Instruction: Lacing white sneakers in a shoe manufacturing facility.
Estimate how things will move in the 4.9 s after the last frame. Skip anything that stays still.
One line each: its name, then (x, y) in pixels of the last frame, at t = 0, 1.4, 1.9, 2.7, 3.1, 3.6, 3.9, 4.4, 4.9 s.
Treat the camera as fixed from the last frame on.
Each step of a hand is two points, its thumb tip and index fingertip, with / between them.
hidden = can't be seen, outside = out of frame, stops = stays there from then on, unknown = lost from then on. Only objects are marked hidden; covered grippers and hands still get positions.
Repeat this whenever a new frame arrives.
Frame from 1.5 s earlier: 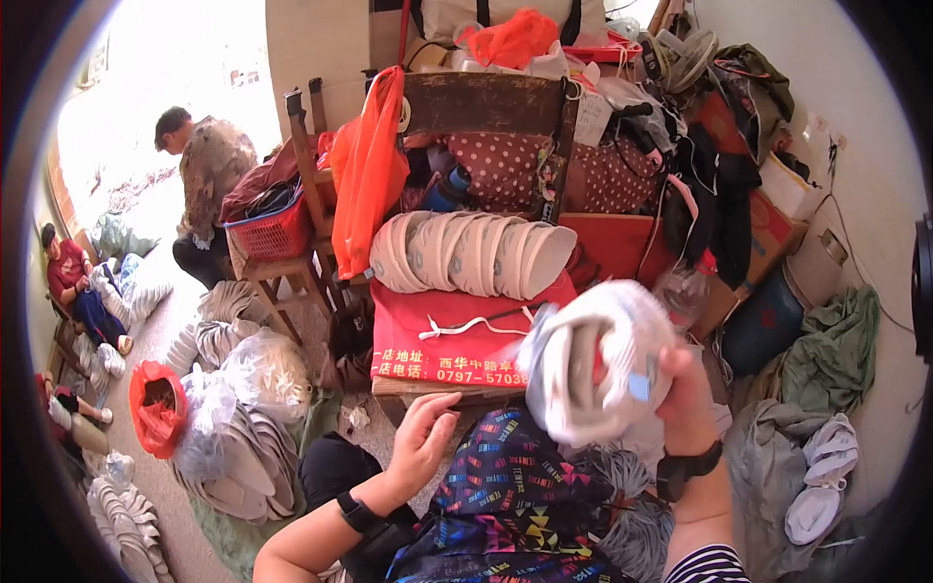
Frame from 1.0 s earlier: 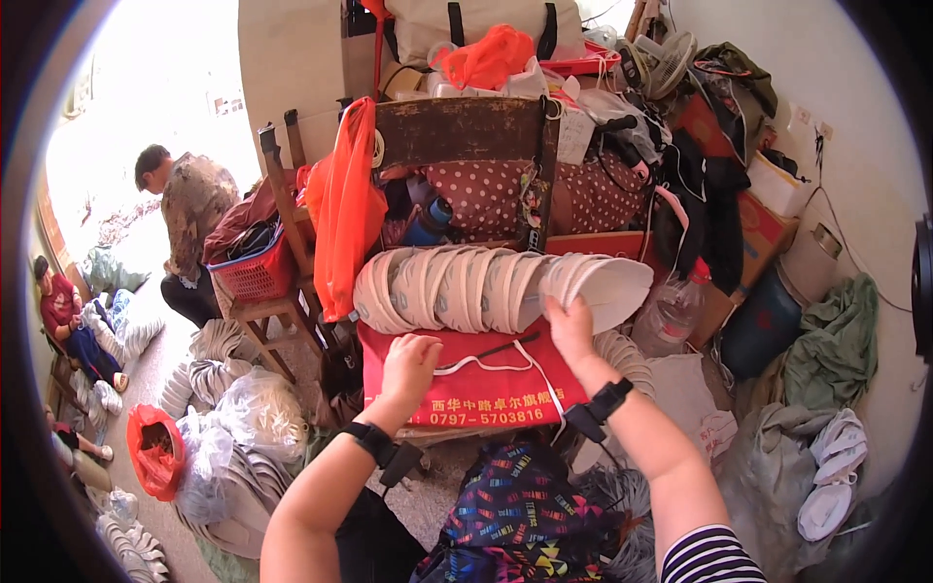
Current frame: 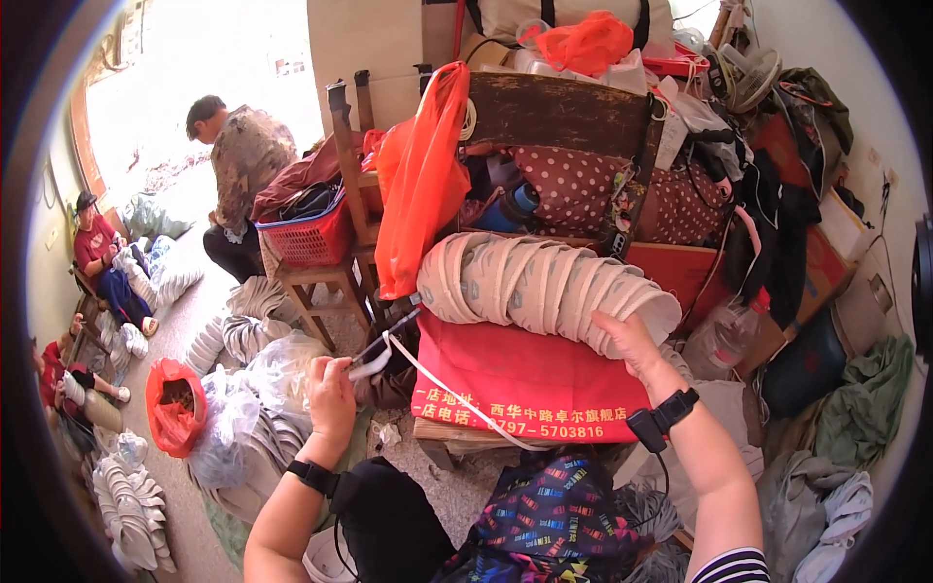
short stack of white sneaker uppers: (630, 309) (627, 310) (627, 307) (627, 303) (626, 307) (608, 314) (604, 321) (598, 327) (596, 328)
long stack of white sneaker uppers: (507, 281) (507, 281) (508, 284) (512, 297) (512, 302) (502, 327) (508, 325) (501, 317) (499, 316)
dark threading rod with white cord: (382, 340) (303, 354) (385, 322) (407, 314) (406, 356) hidden hidden hidden hidden
left hand: (346, 373)/(346, 363) (288, 365)/(290, 357) (363, 342)/(366, 338) (403, 318)/(408, 311) (420, 318)/(425, 313) (418, 326)/(416, 324) (428, 329)/(428, 327) (419, 290)/(440, 290) (429, 275)/(453, 285)
right hand: (597, 313)/(596, 295) (600, 310)/(598, 293) (604, 318)/(600, 294) (676, 283)/(616, 277) (622, 295)/(600, 299) (584, 326)/(584, 304) (568, 331)/(563, 307) (578, 351)/(568, 329) (588, 347)/(576, 327)

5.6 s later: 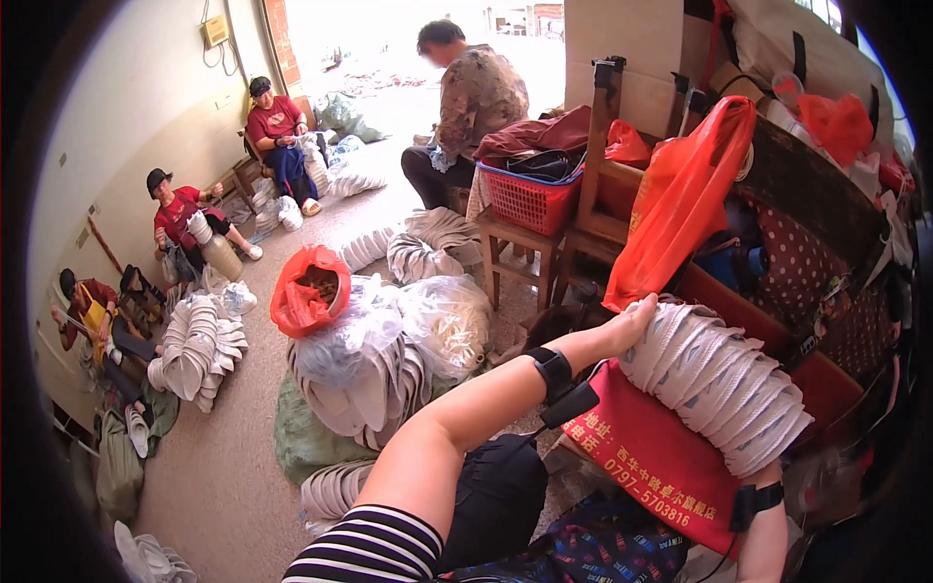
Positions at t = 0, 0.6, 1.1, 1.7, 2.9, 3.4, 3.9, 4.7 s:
short stack of white sneaker uppers: (762, 417) (763, 415) (778, 404) (775, 393) stops
long stack of white sneaker uppers: (684, 360) (687, 357) (699, 337) (696, 332) stops
left hand: (654, 295)/(652, 303) (644, 293)/(644, 312) (648, 292)/(618, 295) (737, 428)/(769, 423) (638, 421)/(673, 399) (374, 434)/(380, 432) (383, 461)/(386, 459) (337, 433)/(335, 428)
right hand: (739, 417)/(734, 396) (762, 406)/(751, 387) (796, 405)/(785, 384) (773, 386)/(759, 370) (761, 505)/(746, 501) (778, 476)/(771, 476) (788, 449)/(792, 441) (720, 453)/(731, 438)

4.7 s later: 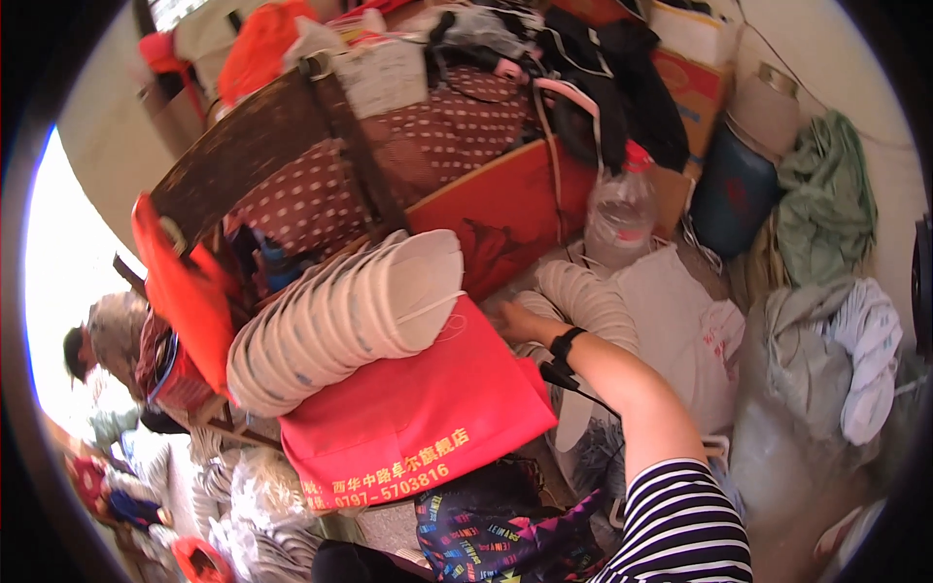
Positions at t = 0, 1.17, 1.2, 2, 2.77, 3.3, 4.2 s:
dark threading rod with white cord: hidden (470, 310) (456, 319) (397, 398) stops
bunch of unlaced white sneaker uppers: hidden hidden hidden outside outside outside (430, 540)
left hand: outside (268, 469)/(269, 462) (271, 464)/(272, 456) outside outside outside (348, 543)/(357, 551)
right hand: (489, 337)/(487, 314) (400, 176)/(383, 201) (394, 167)/(374, 193) (512, 323)/(502, 312) (541, 282)/(529, 278) (491, 367)/(484, 335) (462, 561)/(462, 515)

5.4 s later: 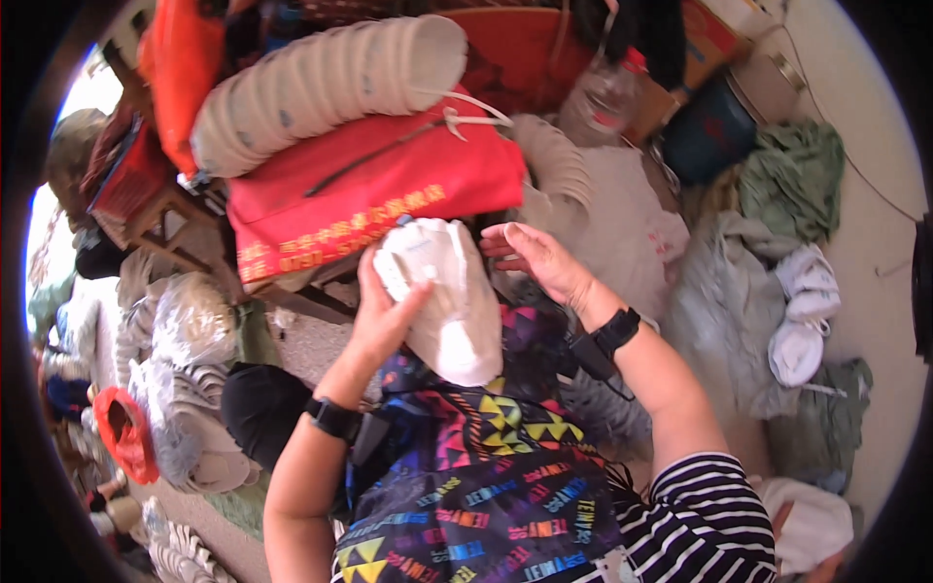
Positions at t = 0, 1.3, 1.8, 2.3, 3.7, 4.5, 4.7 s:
gray shoelace: hidden hidden (523, 308) (512, 269) (469, 306) (453, 305) (454, 302)
left hand: (427, 285)/(382, 242) (411, 306)/(371, 259) (475, 350)/(478, 274) (368, 350)/(388, 369) (440, 340)/(446, 314) (430, 319)/(427, 300) (439, 310)/(434, 301)
right hand: (509, 228)/(487, 237) (599, 346)/(599, 345) (528, 316)/(526, 325) (645, 195)/(645, 194) (472, 303)/(479, 294) (451, 308)/(460, 302) (457, 303)/(464, 299)

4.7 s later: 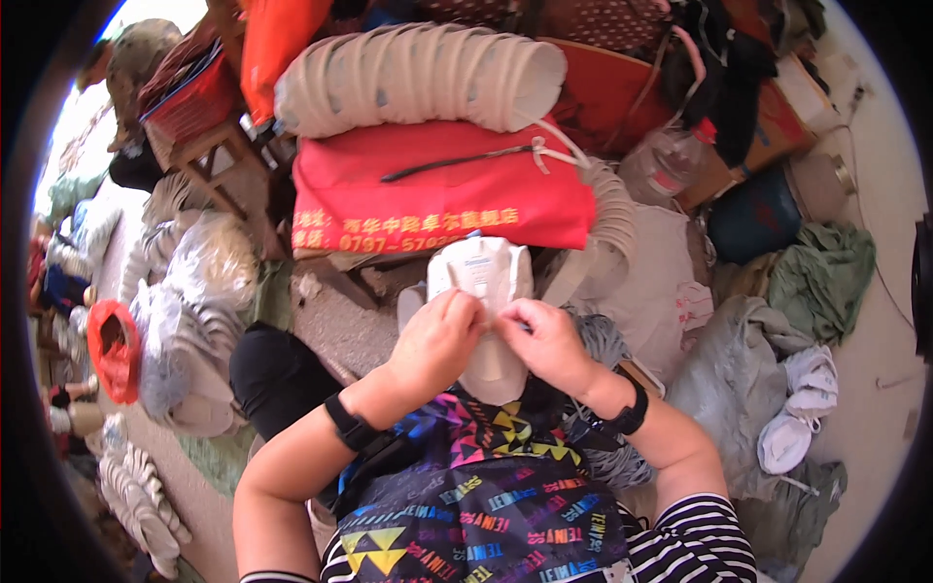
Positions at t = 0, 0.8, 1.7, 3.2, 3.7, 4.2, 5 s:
bunch of unlaced white sneaker uppers: (483, 303) (475, 314) (475, 314) (488, 310) (483, 316) (483, 318) (496, 317)
gray shoelace: (496, 322) (469, 334) (493, 324) (494, 332) (491, 335) (491, 338) (516, 334)
left hand: (480, 326)/(478, 316) (138, 358)/(140, 347) (175, 319)/(179, 310) (466, 332)/(470, 345) (465, 341)/(470, 358) (463, 343)/(469, 357) (472, 333)/(476, 315)
right hand: (498, 323)/(505, 321) (594, 342)/(599, 354) (811, 292)/(809, 279) (533, 319)/(527, 321) (528, 326)/(523, 337) (517, 336)/(528, 353) (527, 343)/(532, 326)

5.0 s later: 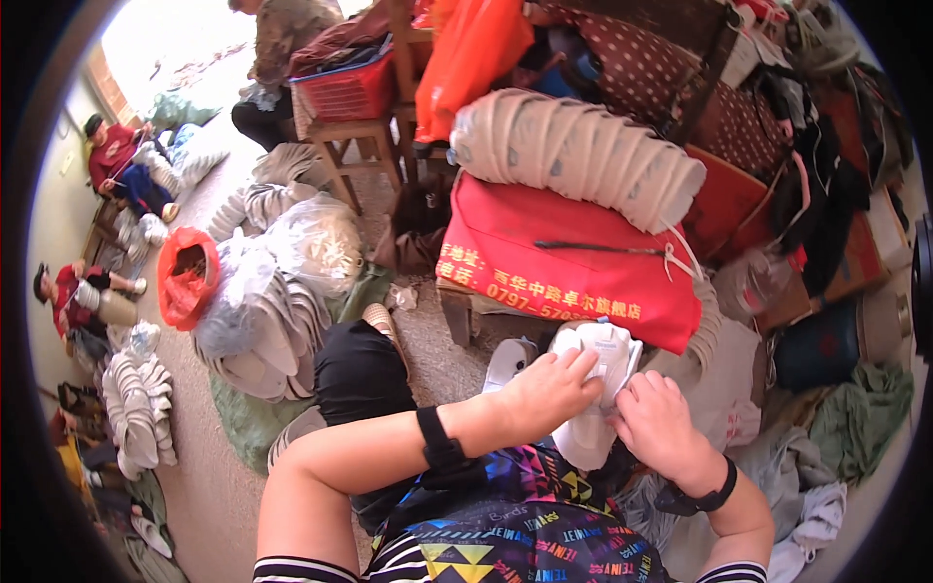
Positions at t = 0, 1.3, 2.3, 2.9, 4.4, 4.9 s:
bunch of unlaced white sneaker uppers: (592, 391) (570, 384) (591, 384) (630, 416) (658, 443) (661, 445)
gray shoelace: (609, 411) (590, 398) (572, 391) (565, 408) (570, 426) (569, 427)
left hand: (573, 400)/(582, 385) (575, 390)/(563, 388) (548, 321)/(550, 339) (403, 315)/(394, 314) (430, 324)/(432, 315) (443, 322)/(447, 317)
right hand: (615, 421)/(624, 408) (612, 414)/(612, 388) (618, 394)/(623, 393) (623, 407)/(629, 405) (640, 416)/(640, 411) (640, 414)/(641, 411)

